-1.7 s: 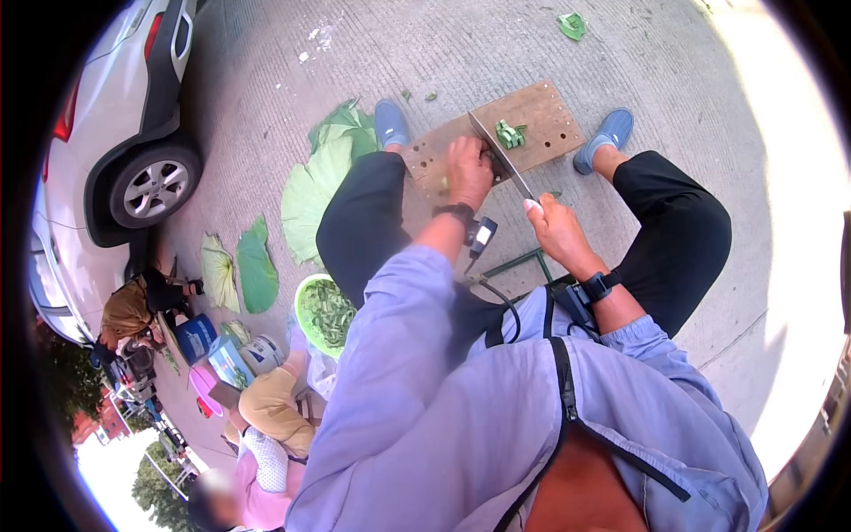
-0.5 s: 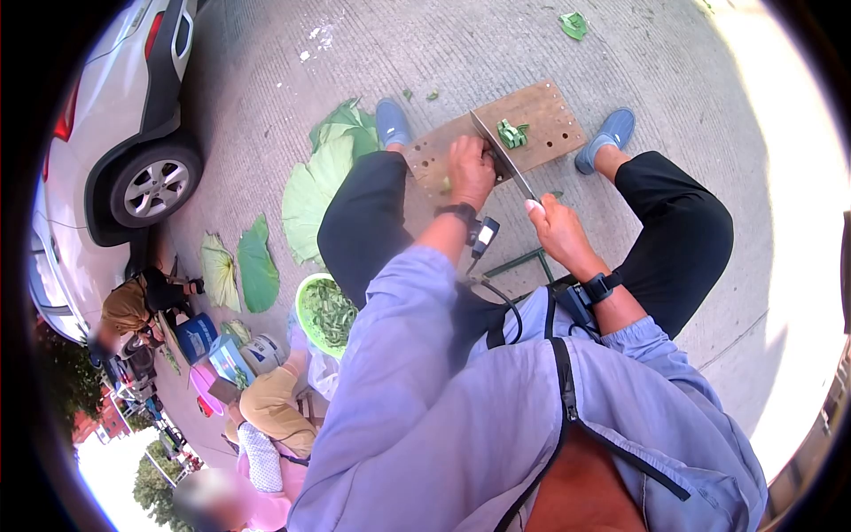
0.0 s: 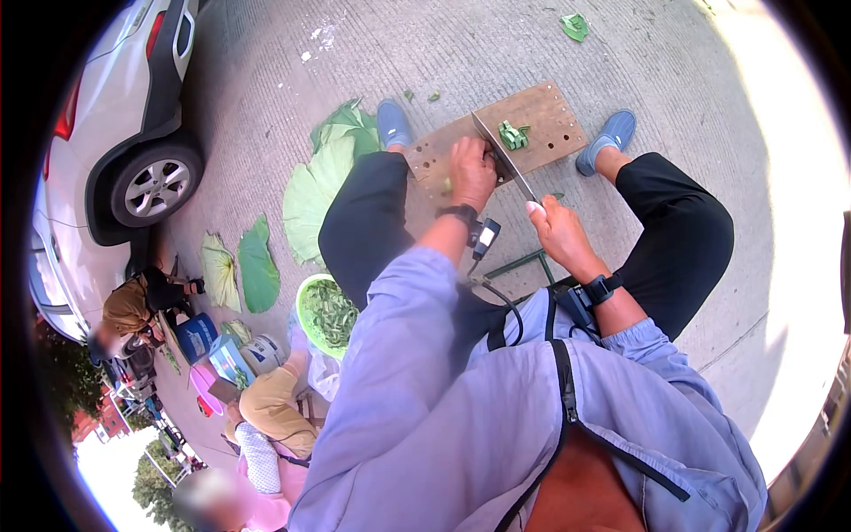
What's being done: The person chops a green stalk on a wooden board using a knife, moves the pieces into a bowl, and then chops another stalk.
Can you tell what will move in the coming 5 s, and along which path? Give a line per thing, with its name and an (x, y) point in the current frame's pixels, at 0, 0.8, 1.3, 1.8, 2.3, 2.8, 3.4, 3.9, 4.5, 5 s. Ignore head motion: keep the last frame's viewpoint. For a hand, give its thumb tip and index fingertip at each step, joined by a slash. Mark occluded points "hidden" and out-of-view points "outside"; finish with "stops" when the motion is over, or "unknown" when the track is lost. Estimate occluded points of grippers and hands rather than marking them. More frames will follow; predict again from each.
steel cleaver knife: hidden (506, 159) (513, 158) (518, 157) (515, 166) (513, 171) stops

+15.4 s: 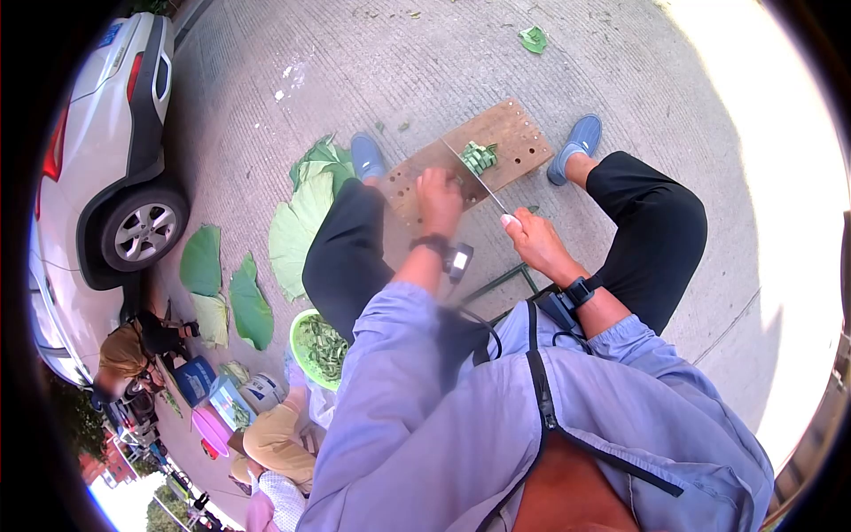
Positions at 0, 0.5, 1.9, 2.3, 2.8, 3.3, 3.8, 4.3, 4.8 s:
steel cleaver knife: (477, 180) (477, 179) (483, 186) (480, 189) (478, 195) (480, 201) (482, 198) (475, 193) (468, 188)
right hand: (506, 215)/(516, 225) (506, 215)/(516, 226) (516, 221)/(525, 234) (519, 228)/(527, 239) (519, 232)/(529, 242) (516, 235)/(524, 243) (515, 233)/(525, 240) (510, 229)/(523, 237) (502, 220)/(511, 230)

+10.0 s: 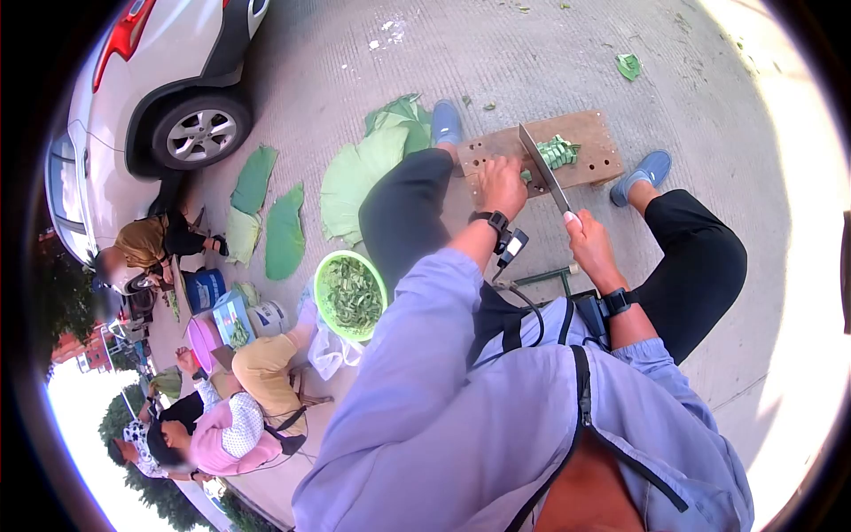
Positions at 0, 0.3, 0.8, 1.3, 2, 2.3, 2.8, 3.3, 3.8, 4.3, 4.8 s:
steel cleaver knife: (545, 173) (543, 172) (539, 172) (538, 172) (542, 180) (541, 182) (542, 184) (546, 180) (539, 179) (530, 175) (529, 180)
green rolled leaf stalk: (524, 176) (528, 180) (533, 192) (533, 226) (521, 221) (526, 223) (527, 227) (530, 223) (525, 236) (529, 234) (530, 229)
left hand: (517, 175)/(518, 166) (519, 179)/(521, 170) (529, 192)/(524, 186) (535, 227)/(525, 221) (526, 230)/(517, 224) (525, 229)/(517, 222) (525, 230)/(516, 224) (529, 229)/(518, 222) stops
right hand: (569, 212)/(573, 221) (567, 212)/(574, 227) (563, 209)/(572, 224) (558, 206)/(566, 224) (559, 206)/(563, 223) (560, 207)/(562, 221) (561, 206)/(566, 223) (563, 204)/(568, 221) (564, 217)/(572, 219) (561, 228)/(573, 198) (553, 217)/(560, 226)

